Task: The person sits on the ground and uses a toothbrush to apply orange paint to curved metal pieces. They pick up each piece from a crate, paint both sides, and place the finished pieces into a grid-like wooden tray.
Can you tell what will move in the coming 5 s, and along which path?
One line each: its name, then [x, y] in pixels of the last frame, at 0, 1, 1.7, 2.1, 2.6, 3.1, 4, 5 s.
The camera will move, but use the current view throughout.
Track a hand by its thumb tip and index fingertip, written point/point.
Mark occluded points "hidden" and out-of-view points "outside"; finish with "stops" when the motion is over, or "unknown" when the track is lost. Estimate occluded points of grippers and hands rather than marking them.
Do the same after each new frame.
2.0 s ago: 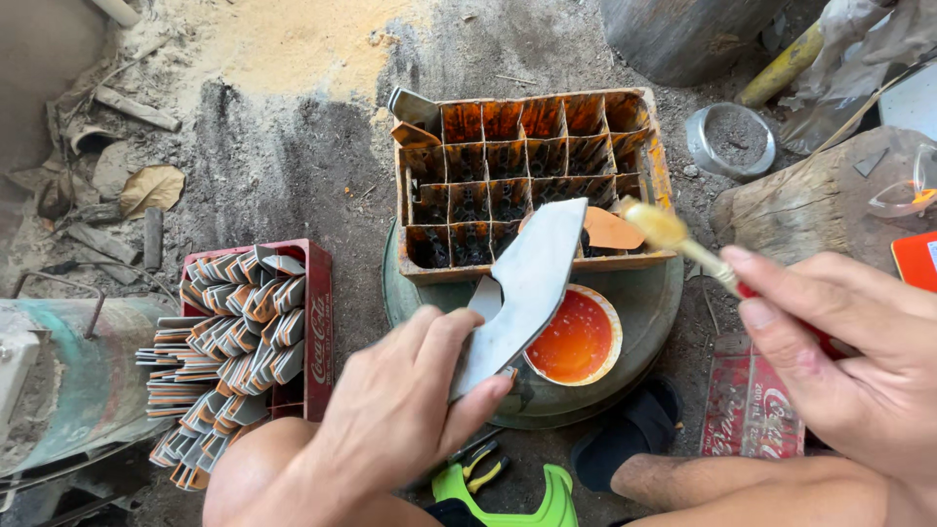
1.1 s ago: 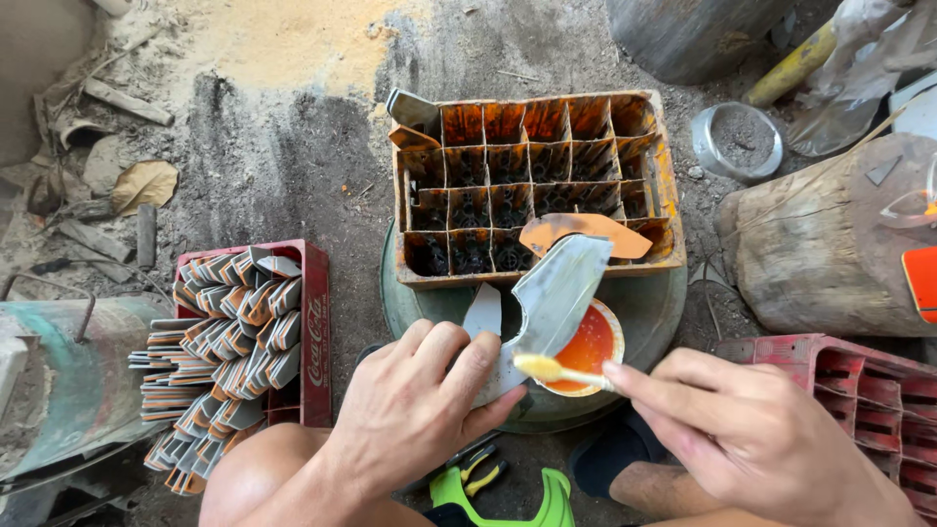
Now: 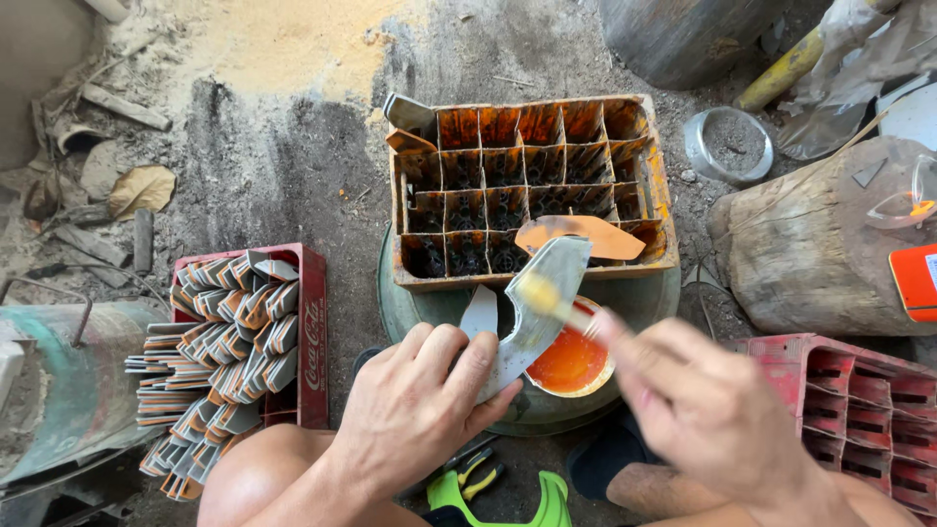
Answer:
red and white toothbrush: [596, 326] [611, 338] [600, 348] [596, 352] [602, 359] [606, 355] [597, 373] [590, 373]
stack of gray curved metal pieces: [533, 319] [538, 316] [510, 305] [515, 312] [526, 310] [546, 338] [537, 355] [457, 314]
left hand: [513, 387]/[490, 336] [527, 416]/[478, 331] [441, 352]/[438, 272] [452, 354]/[449, 274] [463, 375]/[457, 335] [483, 369]/[467, 365] [519, 410]/[472, 284] [495, 384]/[487, 314]
right hand: [625, 365]/[608, 317] [640, 384]/[621, 339] [624, 404]/[594, 348] [614, 403]/[583, 348] [634, 401]/[610, 351] [651, 377]/[626, 323] [565, 418]/[604, 415] [597, 394]/[590, 363]

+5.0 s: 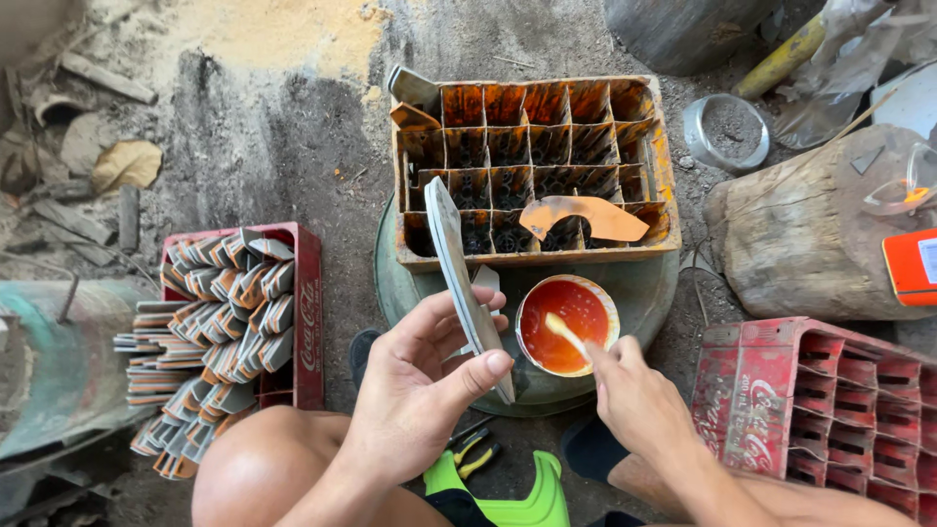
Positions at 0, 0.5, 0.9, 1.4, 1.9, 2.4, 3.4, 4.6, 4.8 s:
red and white toothbrush: [591, 356] [555, 399] [541, 406] [672, 321] [629, 371] [654, 311] [612, 359] [646, 305] [623, 343]
stack of gray curved metal pieces: [466, 290] [472, 284] [473, 285] [537, 365] [555, 376] [552, 380] [533, 377] [527, 320] [526, 329]
left hand: [505, 360]/[495, 291] [513, 360]/[502, 292] [512, 359]/[500, 290] [526, 407]/[559, 352] [542, 464]/[579, 405] [543, 481]/[579, 421] [539, 478]/[565, 410] [458, 381]/[491, 322] [463, 377]/[496, 320]
right hand: [599, 376]/[591, 346] [557, 405]/[549, 378] [556, 418]/[535, 396] [691, 359]/[686, 322] [654, 374]/[638, 333] [671, 347]/[663, 302] [637, 374]/[631, 337] [653, 347]/[644, 310] [648, 359]/[636, 318]

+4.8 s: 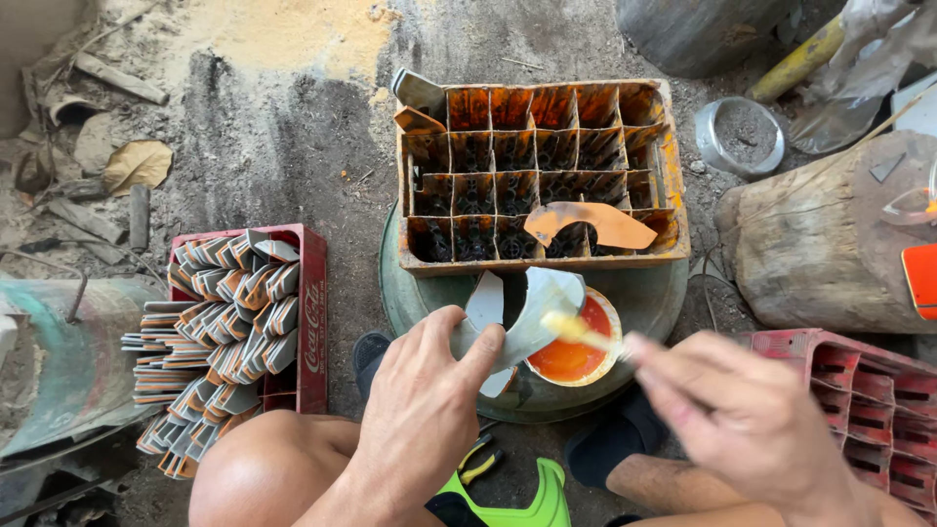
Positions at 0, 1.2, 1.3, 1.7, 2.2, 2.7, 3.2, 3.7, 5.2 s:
red and white toothbrush: [622, 348] [661, 296] [652, 326] [640, 338] [683, 308] [609, 356] [600, 348] [686, 322] [825, 261]
stack of gray curved metal pieces: [524, 334] [544, 359] [545, 360] [539, 358] [531, 341] [513, 325] [514, 330] [595, 414] [373, 145]
left hand: [460, 382]/[494, 325] [470, 397]/[511, 349] [471, 394]/[510, 346] [465, 395]/[506, 344] [451, 387]/[493, 331] [456, 382]/[484, 319] [463, 386]/[483, 322] [532, 471]/[565, 408] [335, 164]/[303, 134]
right hand: [648, 365]/[636, 323] [682, 339]/[667, 296] [674, 349]/[656, 308] [663, 350]/[651, 295] [679, 328]/[684, 304] [623, 360]/[627, 336] [609, 361]/[617, 339] [672, 430]/[602, 326] [828, 269]/[753, 232]

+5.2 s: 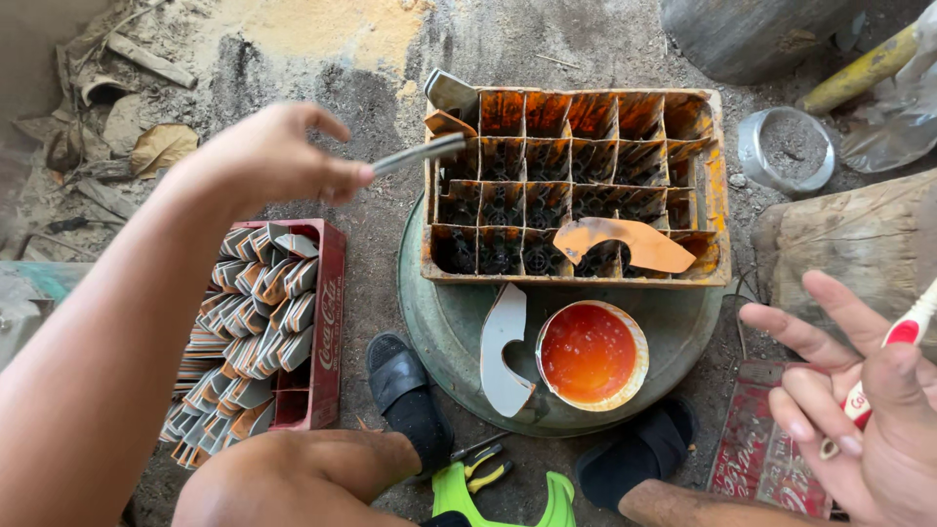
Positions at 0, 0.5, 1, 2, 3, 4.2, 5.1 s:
red and white toothbrush: [908, 331] [914, 352] [916, 346] [906, 332] outside [906, 360] [614, 366]
stack of gray curved metal pieces: [410, 157] [440, 158] [442, 156] [448, 162] stops
orange curved metal piece: [624, 234] [624, 234] [624, 234] [624, 234] [624, 234] [626, 228] [461, 307]
left hand: [369, 178]/[338, 140] [433, 155]/[405, 148] [442, 147]/[416, 140] [455, 162]/[403, 154] [441, 141]/[402, 120] [608, 233]/[589, 202] [479, 383]/[430, 354]
right hand: [912, 343]/[822, 285] [893, 364]/[822, 300] [869, 372]/[823, 307] [849, 374]/[802, 306] [877, 392]/[831, 320] [830, 379]/[802, 326] [619, 383]/[616, 365]

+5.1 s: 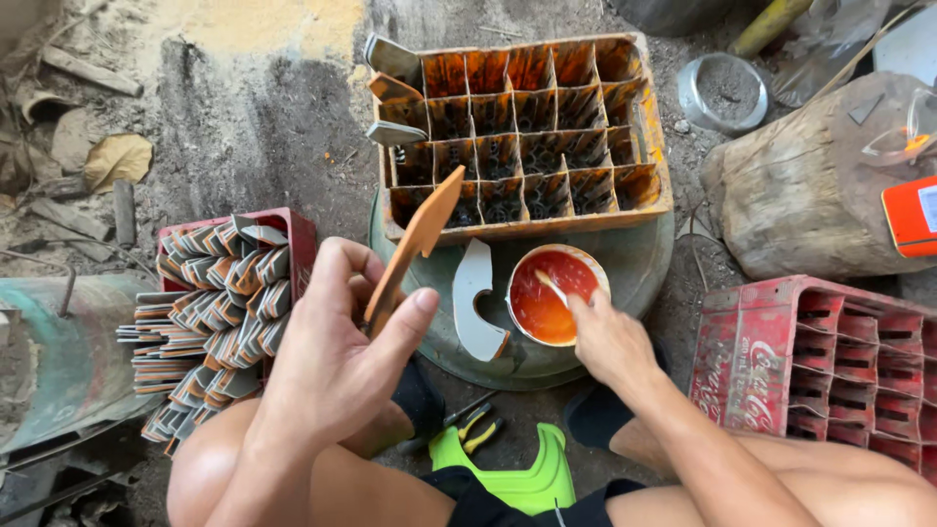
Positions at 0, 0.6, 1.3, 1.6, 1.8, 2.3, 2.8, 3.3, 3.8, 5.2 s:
red and white toothbrush: [572, 306] [548, 357] [645, 334] [559, 354] [563, 373] [592, 313] [580, 301] [578, 295] [629, 241] [551, 344]
orange curved metal piece: [410, 246] [408, 252] [396, 234] [404, 232] [400, 224] [506, 259] [503, 266] [511, 268] [505, 279] [510, 276]
left hand: [427, 299]/[379, 280] [434, 304]/[381, 281] [400, 286]/[385, 250] [397, 280]/[396, 256] [398, 268]/[404, 244] [507, 330]/[505, 309] [500, 341]/[497, 320] [502, 350]/[495, 318] [492, 356]/[484, 319] [512, 372]/[496, 323]
right hand: [578, 320]/[575, 306] [554, 369]/[548, 341] [672, 351]/[632, 333] [575, 362]/[559, 356] [584, 376]/[560, 377] [600, 336]/[597, 303] [586, 315]/[591, 282] [578, 317]/[581, 287] [626, 271]/[635, 240] [574, 361]/[560, 329]

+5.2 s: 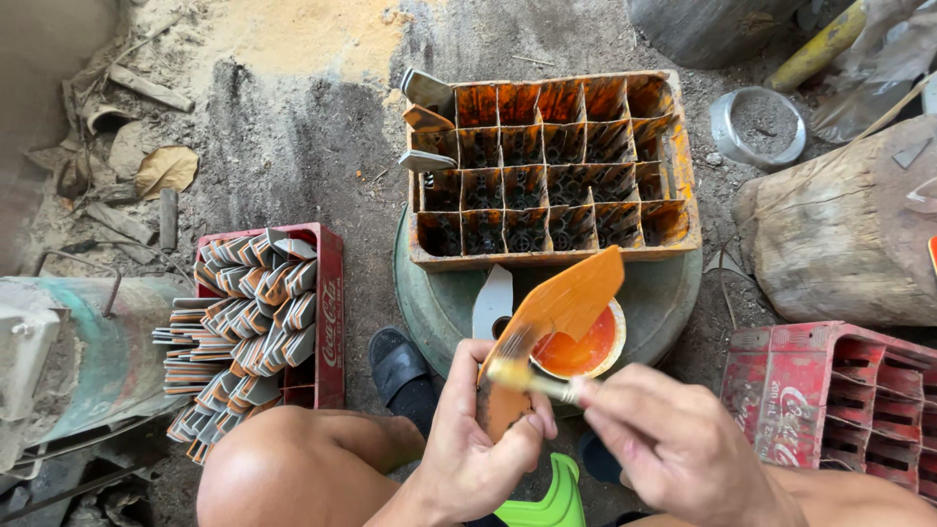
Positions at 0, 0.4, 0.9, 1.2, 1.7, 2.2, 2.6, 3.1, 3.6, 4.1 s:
red and white toothbrush: [577, 392] [583, 396] [615, 361] [614, 366] [626, 327] [587, 363] [635, 330] [800, 284] [629, 343] [636, 359]
orange curved metal piece: [537, 319] [544, 322] [540, 327] [535, 325] [519, 312] [520, 312] [520, 312] [515, 286] [566, 304] [572, 295]
left hand: [535, 417]/[520, 365] [524, 415]/[519, 374] [528, 410]/[518, 380] [527, 408]/[514, 380] [518, 402]/[502, 374] [521, 402]/[514, 353] [520, 403]/[518, 351] [496, 391]/[505, 337] [531, 384]/[512, 330] [527, 378]/[513, 327]
right hand: [599, 411]/[586, 377] [611, 403]/[599, 373] [621, 383]/[610, 347] [618, 381]/[617, 346] [622, 367]/[626, 332] [602, 374]/[606, 338] [634, 353]/[647, 317] [805, 313]/[814, 275] [649, 372]/[636, 335] [660, 383]/[647, 349]

